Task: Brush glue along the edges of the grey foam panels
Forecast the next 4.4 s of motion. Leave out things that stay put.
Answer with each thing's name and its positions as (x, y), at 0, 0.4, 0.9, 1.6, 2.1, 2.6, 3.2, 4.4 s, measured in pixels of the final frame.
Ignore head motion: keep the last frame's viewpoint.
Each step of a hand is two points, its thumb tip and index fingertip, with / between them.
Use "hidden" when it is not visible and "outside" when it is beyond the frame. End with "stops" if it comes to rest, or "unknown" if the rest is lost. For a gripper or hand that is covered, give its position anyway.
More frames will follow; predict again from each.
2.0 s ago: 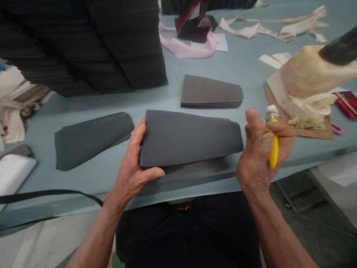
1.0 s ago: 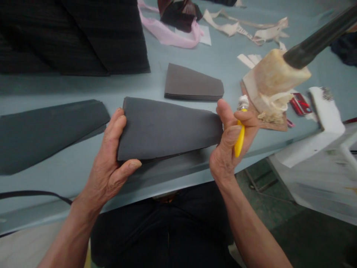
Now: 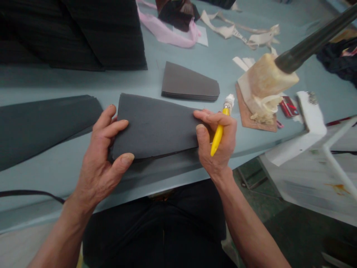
yellow-handled glue brush: (221, 127) (219, 126) (218, 125) (241, 132) (234, 129) (232, 127) (239, 127) (201, 133)
left hand: (135, 158)/(126, 120) (136, 162)/(117, 114) (143, 161)/(121, 115) (140, 164)/(121, 113) (138, 158)/(120, 111) (137, 154)/(125, 111) (136, 152)/(126, 113) unknown
right hand: (197, 128)/(204, 118) (191, 130)/(199, 122) (190, 129)/(198, 122) (200, 148)/(221, 131) (192, 144)/(216, 126) (190, 142)/(214, 123) (192, 145)/(215, 126) (165, 153)/(174, 140)

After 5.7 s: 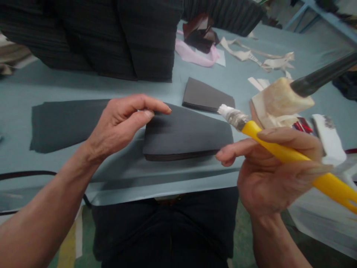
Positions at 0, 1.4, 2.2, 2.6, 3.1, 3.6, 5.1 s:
yellow-handled glue brush: (284, 153) (292, 108) (240, 66) (226, 67) (218, 70) (223, 71) (268, 89)
left hand: (153, 113)/(169, 113) (175, 48)/(171, 60) (182, 86)/(191, 87) (181, 93)/(190, 96) stops
right hand: (303, 164)/(257, 141) (318, 91)/(281, 106) (248, 47)/(229, 69) (224, 54)/(217, 79) (211, 63)/(210, 79) (216, 64)/(214, 82) (265, 80)/(257, 93)

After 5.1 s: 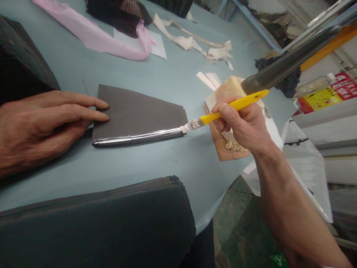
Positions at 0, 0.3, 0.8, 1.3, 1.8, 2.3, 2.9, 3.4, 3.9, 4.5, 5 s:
yellow-handled glue brush: (224, 112) (242, 99) (143, 38) (114, 40) (125, 47) (157, 61) (183, 75) (201, 85) (217, 90) (216, 99) (178, 112)
right hand: (218, 103)/(211, 114) (233, 87)/(224, 104) outside/(136, 50) outside/(111, 56) (88, 12)/(121, 61) (134, 35)/(150, 72) (169, 59)/(176, 84) (194, 71)/(193, 89) (210, 79)/(207, 94) (208, 85)/(201, 100) (158, 104)/(160, 120)

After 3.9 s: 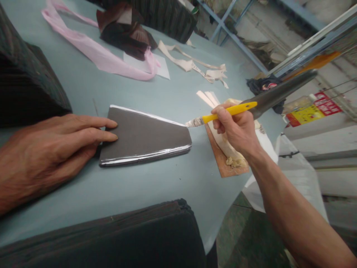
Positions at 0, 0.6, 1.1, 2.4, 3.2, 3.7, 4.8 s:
yellow-handled glue brush: (221, 115) (224, 129) (194, 144) (155, 148) (161, 143) (177, 144) (192, 142)
right hand: (215, 106)/(211, 115) (218, 118)/(209, 127) (177, 137)/(174, 146) (126, 141)/(144, 155) (136, 134)/(147, 147) (159, 137)/(166, 151) (183, 135)/(177, 144)

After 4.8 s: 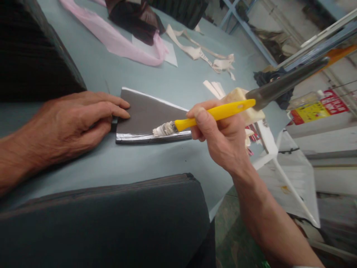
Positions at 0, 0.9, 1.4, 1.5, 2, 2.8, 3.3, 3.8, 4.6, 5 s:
yellow-handled glue brush: (204, 118) (237, 122) (241, 122) (247, 121) (233, 105) (228, 105) (230, 135) (217, 143) (221, 137) (217, 134)
left hand: (110, 123)/(128, 120) (110, 123)/(127, 117) (110, 124)/(127, 118) (110, 123)/(127, 119) (109, 122)/(127, 121) (109, 120)/(128, 121) (124, 141)/(128, 121) (122, 143)/(129, 124) (121, 140)/(126, 125) (120, 140)/(126, 124)
right hand: (198, 107)/(188, 122) (234, 110)/(224, 122) (241, 109)/(231, 122) (247, 108)/(236, 120) (236, 87)/(222, 104) (226, 100)/(212, 98) (226, 137)/(217, 130) (210, 145)/(206, 139) (207, 141)/(204, 137) (201, 138)/(201, 131)

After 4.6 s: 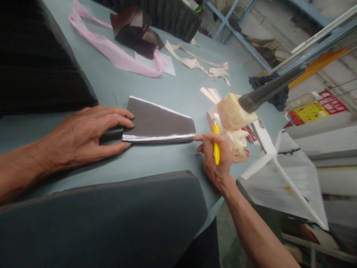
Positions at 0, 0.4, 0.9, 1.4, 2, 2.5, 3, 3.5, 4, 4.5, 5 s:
yellow-handled glue brush: (216, 138) (214, 136) (211, 132) (217, 128) (218, 126) (218, 125) (214, 126) (212, 126) (210, 126) stops
right hand: (204, 141)/(201, 138) (199, 140)/(199, 134) (200, 137)/(197, 130) (203, 134)/(201, 127) (194, 134)/(202, 125) (196, 131)/(203, 125) (191, 133)/(201, 124) (189, 134)/(199, 124) stops

